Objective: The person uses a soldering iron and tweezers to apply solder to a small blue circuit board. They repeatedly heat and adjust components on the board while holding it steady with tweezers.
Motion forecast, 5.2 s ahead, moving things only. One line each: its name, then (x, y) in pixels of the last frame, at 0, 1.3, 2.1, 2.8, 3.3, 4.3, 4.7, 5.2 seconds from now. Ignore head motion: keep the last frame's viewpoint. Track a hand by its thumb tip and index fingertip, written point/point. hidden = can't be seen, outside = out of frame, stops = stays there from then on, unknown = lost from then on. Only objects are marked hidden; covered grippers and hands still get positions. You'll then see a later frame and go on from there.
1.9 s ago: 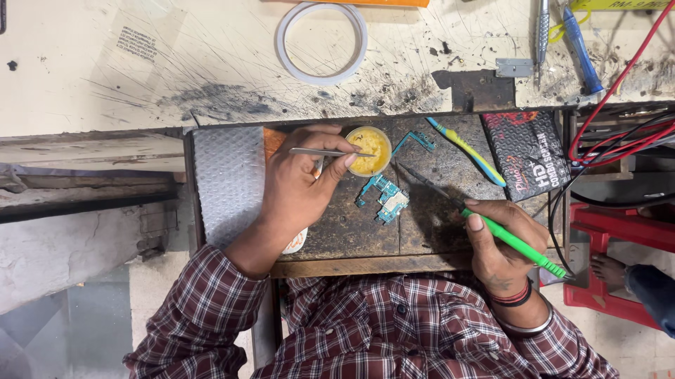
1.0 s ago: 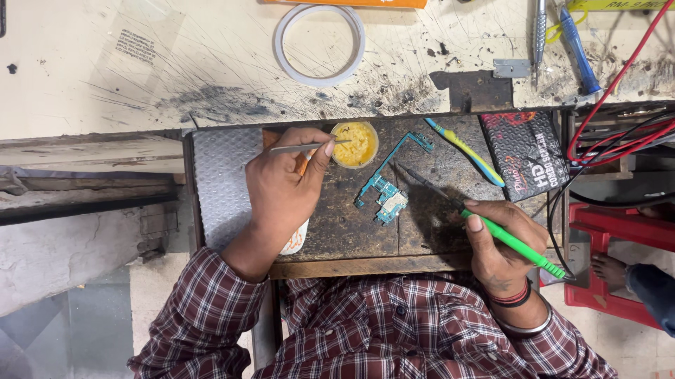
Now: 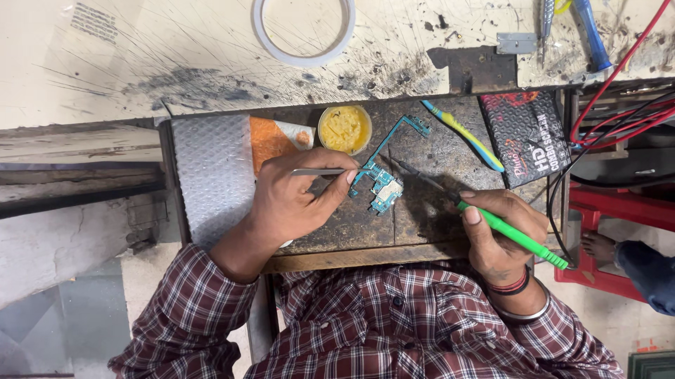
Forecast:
green soldering iron: (489, 220) (493, 231) (498, 244) (500, 247) (500, 250) (498, 253) stops
metal tweezers: (331, 172) (344, 174) (344, 180) (342, 184) stops
left hand: (353, 173)/(349, 167) (366, 177)/(364, 172) (368, 184)/(362, 175) (368, 190)/(362, 180) stops
right hand: (469, 204)/(470, 196) (471, 213)/(470, 211) (477, 224)/(474, 221) (477, 227)/(476, 224) (476, 230)/(476, 227) stops

